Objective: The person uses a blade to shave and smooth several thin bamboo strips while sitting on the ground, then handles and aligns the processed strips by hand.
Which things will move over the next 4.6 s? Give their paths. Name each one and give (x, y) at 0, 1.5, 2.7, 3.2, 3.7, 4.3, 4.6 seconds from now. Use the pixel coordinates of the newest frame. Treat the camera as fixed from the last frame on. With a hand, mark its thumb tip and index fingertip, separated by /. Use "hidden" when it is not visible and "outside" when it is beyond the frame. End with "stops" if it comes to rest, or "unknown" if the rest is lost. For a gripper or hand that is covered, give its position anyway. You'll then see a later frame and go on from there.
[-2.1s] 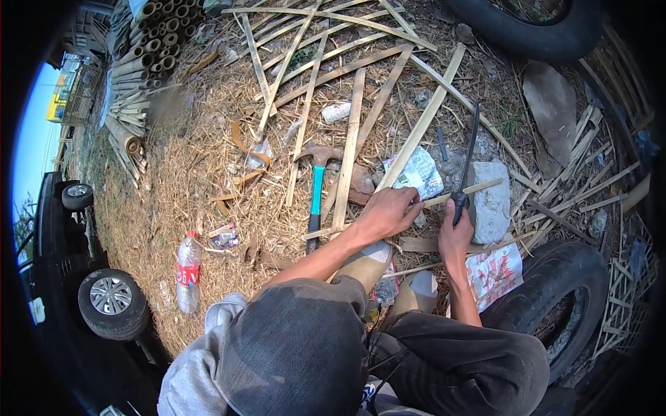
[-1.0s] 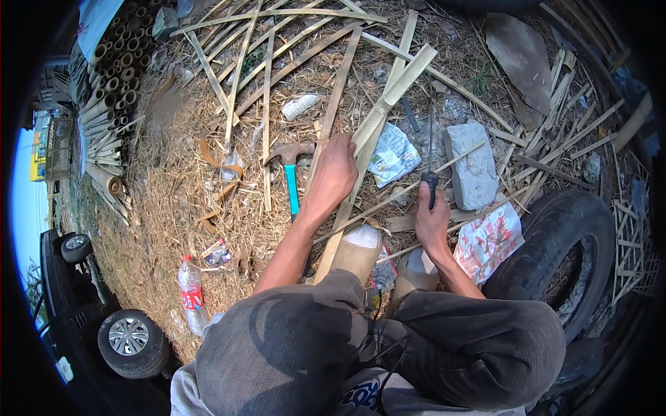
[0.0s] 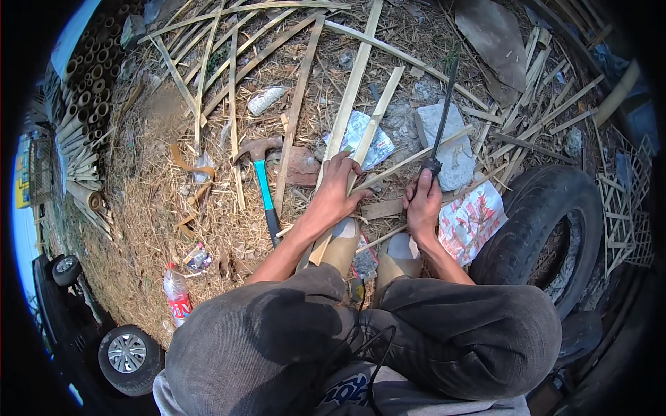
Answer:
black-handled machete: (442, 125) (433, 125) (444, 126) (443, 124) (406, 105) (353, 84) (353, 84)
narrow bamboo strip: (383, 175) (383, 175) (383, 175) (383, 175) (383, 175) (389, 173) (424, 152)
pale flat bamboo strip: (367, 140) (341, 123) (294, 144) stops
wide brown bamboo strip: (296, 109) (296, 109) (302, 78) (358, 38) (322, 118) (318, 118) (353, 162)
long pale bamboo strip: (341, 123) (337, 115) (318, 139) stops
left hand: (363, 192)/(356, 170) (337, 151)/(326, 142) (317, 85)/(299, 85) (348, 40)/(337, 58) (332, 73)/(349, 87) (334, 117)/(329, 133) (388, 125)/(381, 141)
right hand: (426, 170)/(415, 181) (395, 159)/(400, 171) (421, 166)/(426, 186) (412, 169)/(412, 182) (381, 151)/(385, 160) (396, 157)/(413, 185) (435, 138)/(434, 147)

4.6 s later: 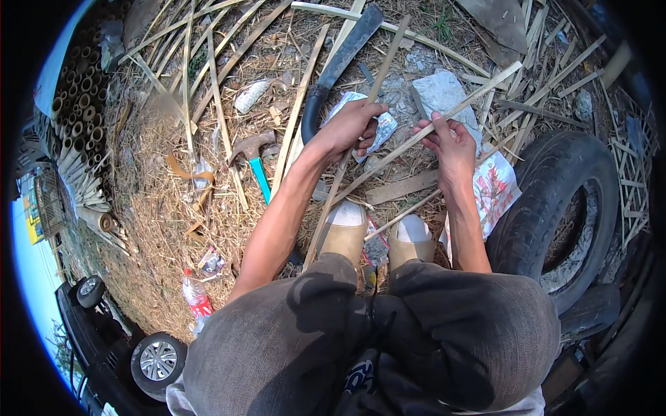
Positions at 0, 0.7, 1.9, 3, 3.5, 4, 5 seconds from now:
narrow bamboo strip: (427, 131) (438, 166) (409, 127) (336, 174) stops
wide brown bamboo strip: (352, 148) (398, 126) (341, 103) (361, 107) (396, 132) (383, 129) (368, 110)
gray-brown bamboo strip: (401, 31) (401, 31) (401, 31) (494, 85) (427, 136) (401, 133) (380, 112)
left hand: (385, 104)/(380, 121) (419, 101)/(414, 104) (368, 59)/(365, 70) (392, 47)/(379, 66) (413, 56)/(418, 71) (394, 50)/(405, 65) (383, 45)/(391, 49)
right hand: (439, 113)/(438, 122) (452, 115)/(453, 114) (419, 105)/(415, 107) (493, 52)/(489, 61) (429, 94)/(424, 98) (399, 92)/(395, 93) (377, 165)/(375, 162)

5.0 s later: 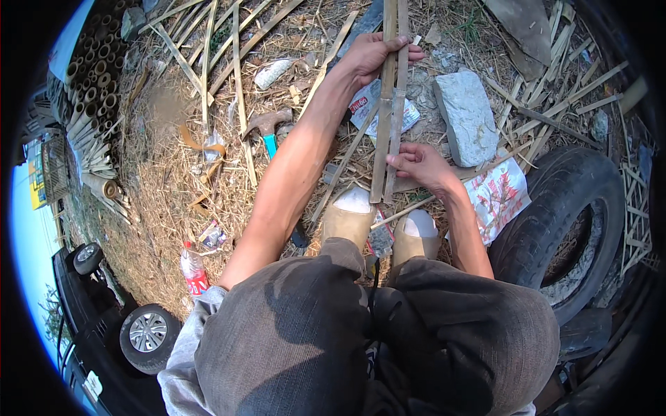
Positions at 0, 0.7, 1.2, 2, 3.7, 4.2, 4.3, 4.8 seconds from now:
gray stone block: (465, 116) (470, 106) (454, 59) stops
narrow bamboo strip: (348, 156) (348, 156) (348, 156) (348, 156) (366, 125) (454, 40) (456, 39) (462, 48)
wide brown bamboo strip: (386, 99) (400, 99) (402, 111) (401, 116) (340, 123) (360, 117) (365, 124) (371, 128)
gray-brown bamboo strip: (399, 102) (417, 102) (420, 112) (455, 151) (447, 145) stops
left hand: (407, 37)/(414, 42) (423, 55)/(432, 65) (426, 75)/(433, 84) (427, 69)/(436, 86) (365, 67)/(371, 85) (376, 73)/(385, 92) (383, 78)/(390, 97) (389, 75)/(397, 96)
right hand: (390, 154)/(388, 152) (451, 136)/(500, 120) (464, 88)/(476, 46) (456, 139)/(449, 142) (350, 149)/(360, 154) (509, 115)/(505, 115) (511, 117)/(511, 123) (512, 116)/(513, 121)

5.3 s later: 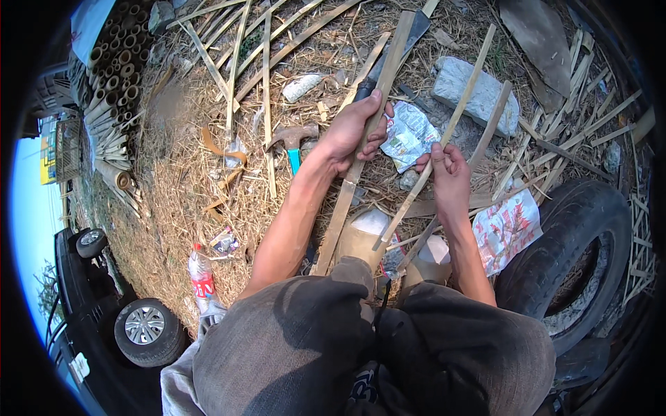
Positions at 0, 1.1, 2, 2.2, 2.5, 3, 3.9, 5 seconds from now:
narrow bamboo strip: (442, 144) (426, 141) stops
pale flat bamboo strip: (359, 79) (375, 19) (503, 93) (506, 94) (508, 99) (500, 101) (487, 92) (509, 81)
wide brown bamboo strip: (362, 148) (335, 113) (385, 143) (389, 137) (388, 131) (392, 133) (374, 134) (391, 130)
gray-brown bamboo strip: (475, 159) (475, 159) (475, 159) (475, 159) (475, 159) (475, 159) (466, 179) (533, 210)
left hand: (379, 91)/(394, 116) (322, 86)/(359, 118) (397, 98)/(408, 112) (409, 95)/(410, 104) (430, 39)/(415, 43) (447, 49)/(429, 38) (417, 33)/(407, 26) (441, 47)/(433, 38)
right hand: (431, 147)/(426, 154) (374, 15)/(361, 1) (477, 83)/(481, 66) (484, 85)/(485, 68) (486, 86)/(484, 67) (492, 91)/(501, 73) (480, 134)/(480, 147) (545, 139)/(532, 146)

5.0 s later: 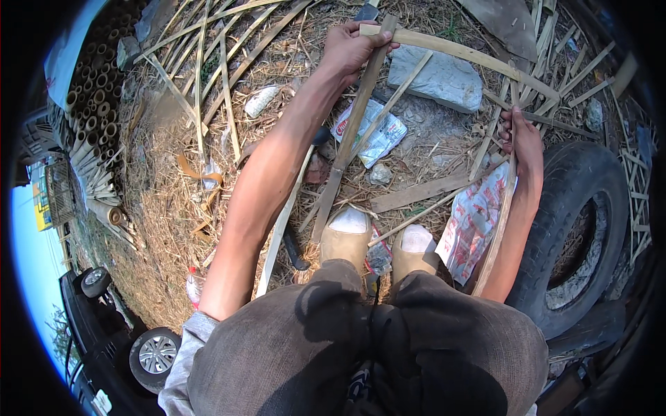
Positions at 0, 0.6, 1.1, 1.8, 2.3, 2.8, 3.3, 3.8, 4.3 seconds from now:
pale flat bamboo strip: (466, 54) (450, 23) (436, 1) (393, 19) outside outside (395, 2) (393, 50) (385, 51)
wide brown bamboo strip: (352, 127) (344, 112) (293, 115) (276, 128) (328, 129) (308, 112) (286, 125) (274, 143) (277, 147)
gray-brown bamboo strip: (511, 182) (484, 157) (520, 147) (499, 161) (453, 154) (512, 144) (484, 141) (486, 166) (479, 170)
left hand: (387, 33)/(380, 26) outside outside (276, 18)/(282, 19) outside (224, 29)/(232, 29) (261, 10)/(269, 11) (275, 38)/(277, 34) (276, 44)/(279, 42)
right hand: (516, 106)/(505, 117) (493, 90)/(481, 99) (540, 102)/(519, 106) (518, 102)/(505, 95) (475, 91)/(461, 90) (541, 124)/(534, 118) (503, 87)/(494, 83) (499, 115)/(488, 110) (493, 117)/(482, 116)

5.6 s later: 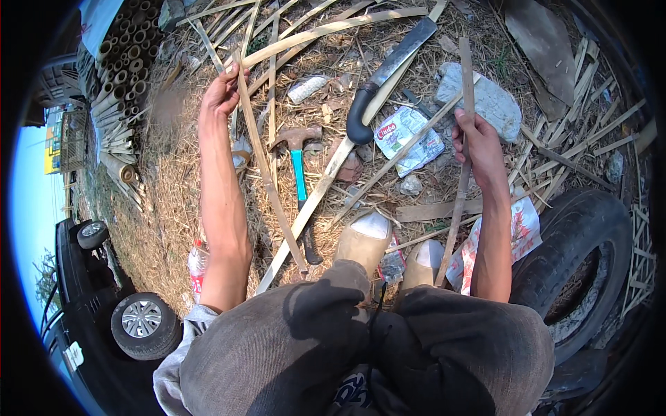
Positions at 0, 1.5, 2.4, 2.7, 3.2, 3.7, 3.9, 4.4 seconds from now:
black-handled machete: (387, 71) (387, 71) (396, 67) (428, 96) (427, 86) (457, 155) (498, 191) (505, 160)
pale flat bamboo strip: (328, 29) (366, 48) (373, 40) (307, 8) (384, 24) (387, 21) (410, 69) (417, 89)
wide brown bamboo strip: (264, 168) (278, 156) (277, 151) (306, 168) stops
gray-brown bamboo strip: (465, 166) (330, 169) stops
left hand: (235, 66)/(238, 65) (277, 59)/(266, 61) (271, 45)/(273, 37) (254, 43)/(253, 40) (267, 84)/(267, 72) (276, 86)/(277, 75) (295, 91)/(303, 79) (301, 102)/(314, 87)
right hand: (461, 109)/(459, 123) (318, 162)/(333, 179) (362, 126)/(380, 122) (410, 141)/(411, 150) (389, 151)/(396, 146) (426, 245)/(431, 236) (460, 263)/(460, 259) (500, 200)/(480, 203)

